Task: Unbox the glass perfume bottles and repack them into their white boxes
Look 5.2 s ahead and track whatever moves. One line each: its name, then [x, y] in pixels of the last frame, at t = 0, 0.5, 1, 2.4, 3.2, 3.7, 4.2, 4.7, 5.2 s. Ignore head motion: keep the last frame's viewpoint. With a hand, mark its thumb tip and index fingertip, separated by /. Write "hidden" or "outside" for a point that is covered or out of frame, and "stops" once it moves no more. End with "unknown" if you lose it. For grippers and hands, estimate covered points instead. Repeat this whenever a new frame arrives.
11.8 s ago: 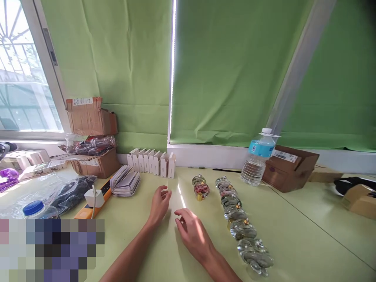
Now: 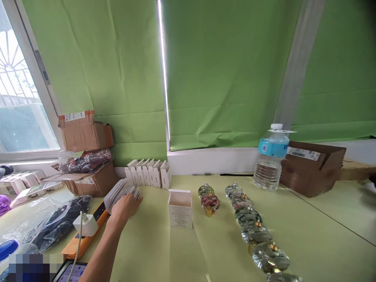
white perfume box: [180, 210] [180, 210] [180, 210] [183, 220] [189, 225] [188, 221] stops
white cardboard insert: hidden [129, 176] [155, 180] [190, 190] [185, 194] [189, 192] [192, 193] [192, 197] [190, 205]

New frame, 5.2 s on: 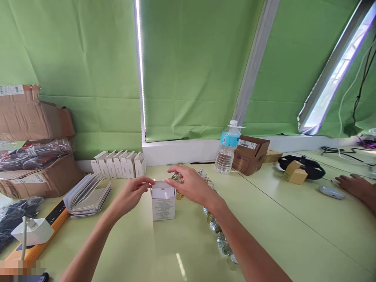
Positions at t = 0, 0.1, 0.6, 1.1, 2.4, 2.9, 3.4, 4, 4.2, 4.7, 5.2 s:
white perfume box: [163, 204] [164, 204] [162, 202] [151, 193] [149, 187] stops
white cardboard insert: [163, 191] [164, 192] [162, 192] [150, 183] hidden hidden hidden hidden hidden hidden hidden
pink glass perfume bottle: hidden hidden [178, 188] [177, 189] [172, 207] [171, 204] [171, 204] [169, 204] stops
left hand: [152, 183]/[156, 186] [154, 182]/[157, 185] [160, 206]/[160, 197] [150, 196]/[148, 191] [168, 214]/[168, 200] [167, 208]/[165, 211] [167, 208]/[165, 212] [171, 208]/[167, 210] [171, 208]/[166, 211] stops
right hand: [169, 178]/[168, 173] [173, 174]/[172, 177] [186, 197]/[183, 198] [179, 187]/[180, 179] [179, 206]/[174, 197] [188, 218]/[183, 212] [187, 204]/[182, 206] [176, 193]/[173, 203] [176, 195]/[175, 204] stops

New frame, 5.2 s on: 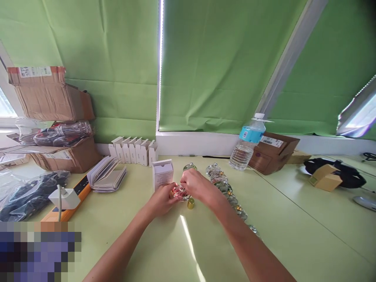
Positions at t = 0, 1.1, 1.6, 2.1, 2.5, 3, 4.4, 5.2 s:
gold bottle cap: [191, 203] [191, 203] [192, 194] [193, 185] [185, 178] [182, 185] [182, 185] [186, 181]
left hand: [182, 197]/[176, 198] [183, 197]/[177, 199] [183, 197]/[176, 199] [182, 196]/[177, 198] [182, 196]/[177, 198] [183, 197]/[176, 199] [159, 175]/[162, 165] [162, 179]/[168, 174]

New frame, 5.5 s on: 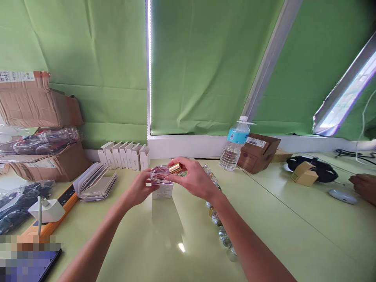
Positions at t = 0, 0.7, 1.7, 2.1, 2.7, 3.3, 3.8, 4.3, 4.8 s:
left hand: [162, 185]/[166, 181] [162, 187]/[158, 181] [162, 186]/[163, 180] [162, 184]/[162, 174] [162, 182]/[166, 179] [161, 177]/[161, 174] [162, 179]/[164, 175] [162, 180]/[165, 177] [158, 179]/[160, 175]
right hand: [167, 177]/[168, 169] [168, 180]/[166, 173] [167, 182]/[167, 191] [170, 181]/[165, 176] [170, 186]/[166, 174] [173, 177]/[168, 161] [171, 174]/[169, 180] [171, 178]/[172, 187] [164, 180]/[169, 189]

